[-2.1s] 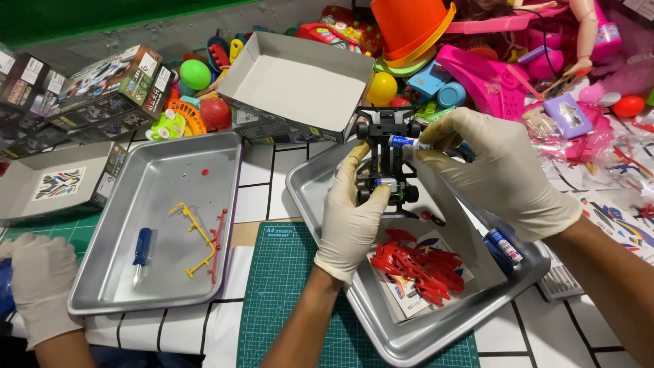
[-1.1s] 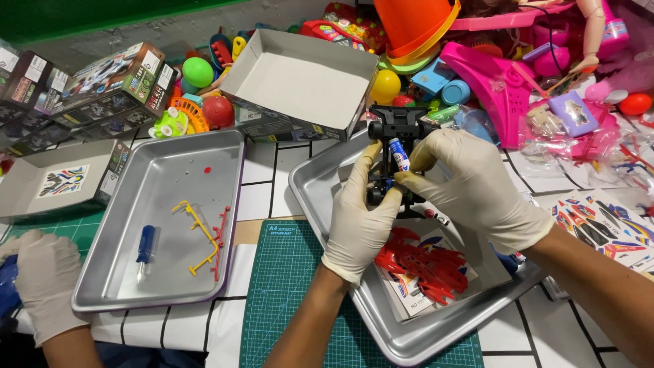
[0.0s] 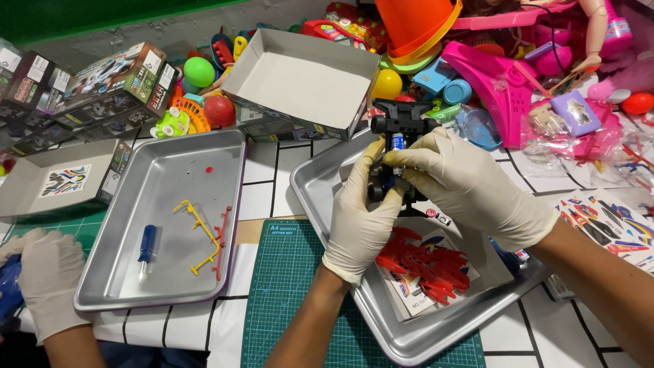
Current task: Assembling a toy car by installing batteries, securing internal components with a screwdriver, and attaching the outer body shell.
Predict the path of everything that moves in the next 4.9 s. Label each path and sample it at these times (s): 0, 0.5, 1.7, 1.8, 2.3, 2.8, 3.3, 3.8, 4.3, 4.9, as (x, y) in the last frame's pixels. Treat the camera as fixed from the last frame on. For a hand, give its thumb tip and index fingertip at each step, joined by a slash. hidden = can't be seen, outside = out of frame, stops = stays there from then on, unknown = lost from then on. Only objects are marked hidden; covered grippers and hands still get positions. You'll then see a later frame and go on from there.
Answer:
left hand: (400, 185)/(381, 139) (394, 186)/(376, 138) (406, 187)/(386, 140) (403, 189)/(386, 141) (402, 188)/(386, 141) (401, 189)/(380, 138) (400, 187)/(378, 138) (402, 187)/(386, 140) (402, 187)/(393, 148) (402, 187)/(394, 147)
right hand: (404, 169)/(390, 155) (410, 173)/(396, 157) (408, 175)/(399, 130) (415, 172)/(398, 133) (410, 170)/(418, 150) (415, 168)/(418, 154) (408, 164)/(397, 155) (401, 171)/(413, 149) (405, 167)/(398, 153) (419, 159)/(403, 146)

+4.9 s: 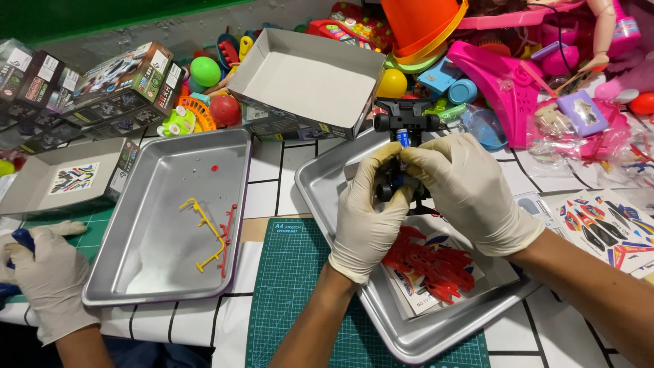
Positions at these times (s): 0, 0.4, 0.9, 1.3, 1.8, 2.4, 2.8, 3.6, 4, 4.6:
black toy car chassis: (405, 154) (406, 156) (411, 156) (409, 156) (401, 154) (417, 162) (413, 178) (352, 157) (363, 155) (376, 162)
blue and white AA battery: (404, 144) (404, 147) (409, 146) (406, 147) (398, 149) (409, 161) (404, 171) (345, 152) (354, 151) (368, 158)
blue and white AA battery: (527, 252) (527, 252) (527, 252) (527, 252) (527, 252) (527, 252) (527, 252) (517, 232) (511, 222) (443, 99)
left hand: (407, 186)/(399, 146) (410, 188)/(400, 146) (410, 190)/(403, 148) (412, 187)/(403, 148) (406, 180)/(371, 134) (414, 188)/(403, 148) (413, 183)/(403, 157) (353, 158)/(340, 145) (361, 158)/(357, 142) (376, 164)/(370, 138)
right hand: (423, 158)/(408, 145) (414, 162)/(413, 154) (417, 161)/(412, 154) (415, 162)/(410, 157) (404, 171)/(401, 157) (415, 159)/(433, 99) (407, 171)/(411, 125) (522, 245)/(489, 218) (519, 229)/(517, 217) (452, 115)/(440, 93)

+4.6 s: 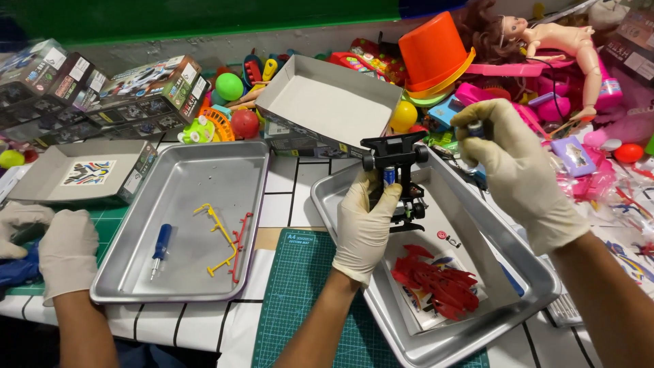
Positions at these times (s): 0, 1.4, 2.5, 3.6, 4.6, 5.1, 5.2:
black toy car chassis: (396, 182) (413, 188) (409, 189) (411, 189) (412, 190) (388, 183) (384, 181)
blue and white AA battery: (389, 178) (406, 186) (404, 186) (405, 188) (405, 188) (380, 177) (377, 176)
blue and white AA battery: (475, 130) (457, 161) (455, 165) (458, 169) (461, 184) (466, 164) (465, 165)
left hand: (397, 184)/(391, 160) (412, 194)/(407, 174) (410, 192)/(406, 175) (410, 195)/(409, 180) (414, 195)/(411, 176) (390, 182)/(387, 170) (387, 181)/(386, 174)
right hand: (471, 146)/(460, 126) (425, 180)/(423, 143) (417, 181)/(422, 141) (415, 181)/(420, 142) (424, 183)/(426, 131) (447, 170)/(427, 148) (442, 174)/(427, 178)

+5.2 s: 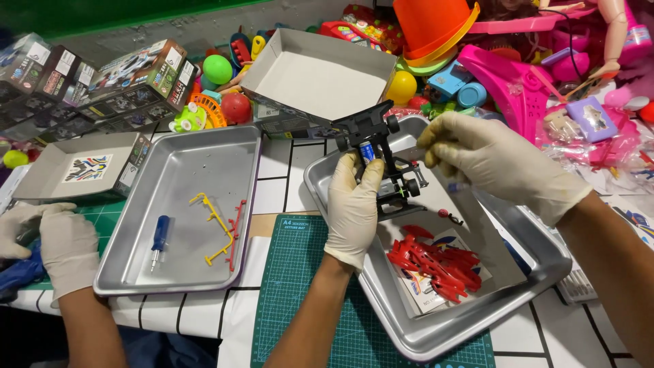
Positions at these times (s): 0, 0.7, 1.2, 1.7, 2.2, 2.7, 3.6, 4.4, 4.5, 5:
black toy car chassis: (376, 160) (374, 160) (377, 162) (382, 162) (384, 159) (386, 157) (391, 161) stops
blue and white AA battery: (368, 155) (366, 155) (368, 157) (374, 157) (376, 156) (379, 156) (386, 164) (393, 162) (390, 163) (387, 160)
blue and white AA battery: (457, 138) (447, 142) (440, 145) (404, 151) (397, 152) (399, 149) (398, 161) (404, 160) (401, 161) (398, 158)
left hand: (378, 160)/(378, 153) (375, 160)/(371, 153) (376, 163)/(375, 150) (385, 167)/(382, 154) (391, 160)/(377, 139) (386, 165)/(385, 144) (400, 171)/(400, 151) (408, 172)/(401, 150) (407, 172)/(401, 158) (393, 167)/(389, 146)
right hand: (438, 149)/(422, 154) (466, 222)/(455, 215) (435, 160)/(430, 134) (414, 163)/(417, 145) (410, 166)/(409, 143) (402, 159)/(399, 130) (405, 147)/(403, 138) (422, 134)/(423, 134) (406, 152)/(410, 142) (405, 149)/(412, 143)

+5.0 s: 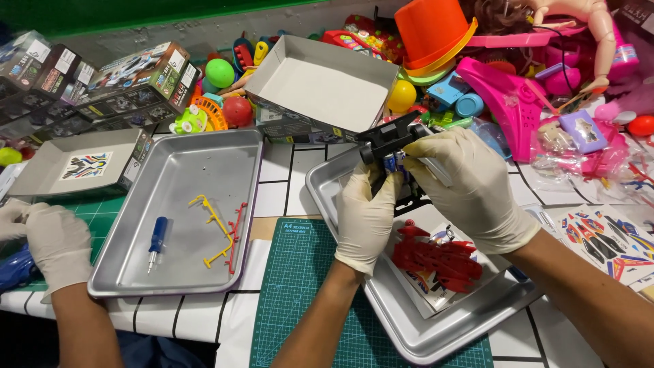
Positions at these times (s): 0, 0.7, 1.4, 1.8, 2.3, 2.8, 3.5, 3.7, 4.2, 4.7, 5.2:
black toy car chassis: (396, 167) (399, 173) (408, 174) stops
blue and white AA battery: (390, 165) (390, 172) (401, 176) (403, 178) (405, 177) (400, 175) (403, 178) (403, 178) (406, 179) (398, 173) (401, 172)
blue and white AA battery: (402, 163) (403, 168) (412, 175) stops
left hand: (396, 171)/(392, 151) (408, 178)/(409, 161) (419, 181)/(420, 161) (419, 182)/(420, 165) (420, 181)/(424, 170) (414, 181)/(416, 164) (419, 183)/(415, 161) (419, 185)/(412, 159) (417, 185)/(414, 164) (416, 181)/(416, 159) (410, 178)/(417, 160)
right hand: (409, 153)/(416, 148) (409, 166)/(412, 111) (414, 166)/(409, 115) (412, 167)/(408, 119) (417, 164)/(415, 121) (418, 170)/(407, 124) (422, 176)/(410, 136) (418, 173)/(409, 135) (422, 171)/(423, 131) (419, 168)/(414, 126) (417, 168)/(415, 132)

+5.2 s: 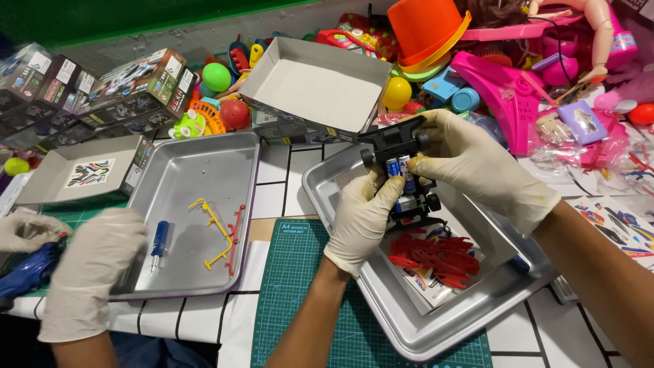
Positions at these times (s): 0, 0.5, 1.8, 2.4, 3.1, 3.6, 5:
blue and white AA battery: (407, 171) (400, 166) (403, 165) (430, 152) (441, 148) (448, 145) hidden
left hand: (402, 176)/(410, 158) (394, 172)/(401, 147) (387, 171)/(393, 152) (387, 171)/(388, 153) (383, 169)/(370, 142) (383, 170)/(362, 133) (408, 178)/(359, 123)
right hand: (409, 165)/(406, 129) (411, 168)/(408, 122) (412, 163)/(414, 155) (429, 149)/(430, 122) (424, 142)/(426, 128) (415, 154)/(419, 127) (407, 159)/(410, 122)

